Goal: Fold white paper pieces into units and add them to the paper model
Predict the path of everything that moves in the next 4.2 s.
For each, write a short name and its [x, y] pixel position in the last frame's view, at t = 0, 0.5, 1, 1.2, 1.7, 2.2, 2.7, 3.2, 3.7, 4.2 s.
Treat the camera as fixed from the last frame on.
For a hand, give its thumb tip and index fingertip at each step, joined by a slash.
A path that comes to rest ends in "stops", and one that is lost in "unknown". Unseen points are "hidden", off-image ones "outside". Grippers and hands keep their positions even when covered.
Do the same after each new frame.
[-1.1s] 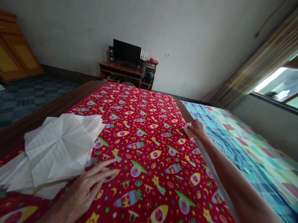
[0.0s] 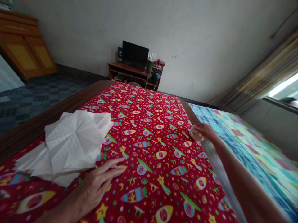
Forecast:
creased white paper sheet: [74, 135] [79, 133] [87, 133] [123, 147] [143, 161] [144, 166] [146, 159] [145, 155] stops
left hand: [111, 176]/[127, 171] [92, 150]/[91, 135] [91, 153]/[103, 141] [120, 171]/[134, 163] [143, 186]/[152, 177] [129, 173]/[139, 167] [131, 166]/[128, 173] [132, 158]/[126, 164] [131, 157]/[128, 158] [145, 170]/[153, 160]
right hand: [195, 127]/[196, 128] [180, 154]/[176, 152] [174, 158]/[171, 157] [171, 161]/[166, 154] [162, 177]/[153, 173] [166, 180]/[158, 178] [162, 169]/[160, 174] [159, 160]/[161, 166] stops

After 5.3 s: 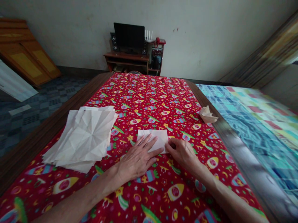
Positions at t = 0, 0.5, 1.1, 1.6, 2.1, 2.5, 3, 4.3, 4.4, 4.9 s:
creased white paper sheet: [153, 140] [153, 139] [153, 142] [152, 141] [155, 139] [150, 144] [153, 155] [153, 146] [153, 147] [153, 144]
left hand: [156, 159]/[164, 149] [156, 160]/[162, 148] [139, 163]/[147, 155] [141, 150]/[145, 149] [144, 138]/[151, 135] [137, 146]/[149, 137] [142, 166]/[148, 164] [143, 145]/[141, 146] [144, 146]/[147, 141] [155, 166]/[162, 152]
right hand: [168, 144]/[170, 148] [158, 173]/[158, 149] [162, 169]/[161, 152] [159, 164]/[157, 151] [153, 155]/[149, 154] [160, 151]/[154, 150] [167, 165]/[161, 163] [163, 148]/[167, 155] stops

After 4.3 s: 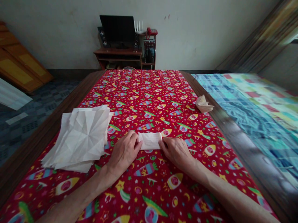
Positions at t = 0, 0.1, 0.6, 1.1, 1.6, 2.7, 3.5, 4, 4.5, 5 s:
left hand: [141, 141]/[139, 141] [142, 142]/[145, 136] [154, 159]/[160, 145] [154, 160]/[159, 145] [149, 157]/[151, 142] [138, 156]/[145, 150] [141, 149]/[151, 143] [144, 157]/[145, 161] [142, 154]/[139, 160] [143, 153]/[147, 145]
right hand: [161, 141]/[166, 148] [161, 141]/[166, 148] [160, 141]/[165, 148] [155, 173]/[153, 148] [156, 163]/[155, 143] [159, 146]/[165, 146] [159, 150]/[159, 153] [158, 154]/[157, 156] [157, 151]/[159, 152] [161, 162]/[155, 157]

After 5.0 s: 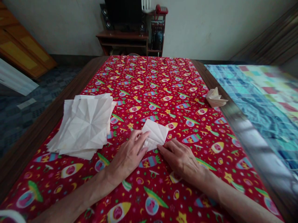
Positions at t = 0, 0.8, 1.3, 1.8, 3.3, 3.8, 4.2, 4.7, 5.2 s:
creased white paper sheet: [154, 134] [154, 134] [153, 135] [152, 136] [149, 144] [149, 143] [149, 142] [151, 141] [152, 145]
left hand: [146, 145]/[150, 137] [147, 156]/[160, 147] [143, 160]/[151, 150] [140, 158]/[148, 153] [132, 165]/[149, 153] [132, 167]/[149, 155] [135, 168]/[151, 158] [135, 169]/[152, 158] [132, 172]/[150, 161]
right hand: [164, 156]/[158, 150] [167, 154]/[162, 151] [168, 146]/[163, 145] [169, 133]/[162, 129] [154, 149]/[159, 152] [155, 148]/[160, 152] [155, 148]/[160, 152] [155, 174]/[148, 156] [163, 176]/[157, 158]

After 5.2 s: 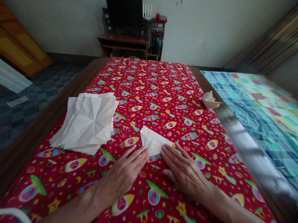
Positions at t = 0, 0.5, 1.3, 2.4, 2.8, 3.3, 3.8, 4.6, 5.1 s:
creased white paper sheet: [154, 141] [156, 142] [155, 144] [155, 144] [153, 144] [154, 142] [155, 141] [156, 136] [155, 140]
left hand: [135, 166]/[151, 156] [151, 148]/[154, 148] [149, 143]/[151, 130] [149, 141]/[151, 133] [147, 137]/[146, 137] [150, 136]/[146, 135] [146, 137]/[145, 139] [155, 161]/[162, 143] [139, 155]/[147, 143]
right hand: [164, 169]/[158, 153] [164, 153]/[165, 152] [167, 148]/[169, 144] [168, 148]/[170, 143] [166, 147]/[168, 149] [160, 138]/[163, 138] [165, 141]/[163, 142] [167, 157]/[156, 145] [172, 157]/[166, 144]

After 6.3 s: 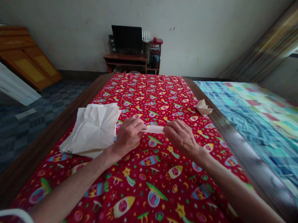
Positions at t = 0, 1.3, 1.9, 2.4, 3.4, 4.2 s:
creased white paper sheet: [154, 129] [152, 137] [153, 138] [152, 138] [154, 135] [153, 135]
left hand: [146, 129]/[146, 131] [142, 141]/[140, 144] [140, 143]/[140, 146] [139, 140]/[139, 144] [157, 154]/[162, 139] [154, 155]/[158, 141]
right hand: [165, 133]/[163, 133] [164, 137]/[168, 142] [167, 142]/[168, 144] [166, 137]/[168, 142] [165, 136]/[167, 140] [161, 158]/[157, 139]

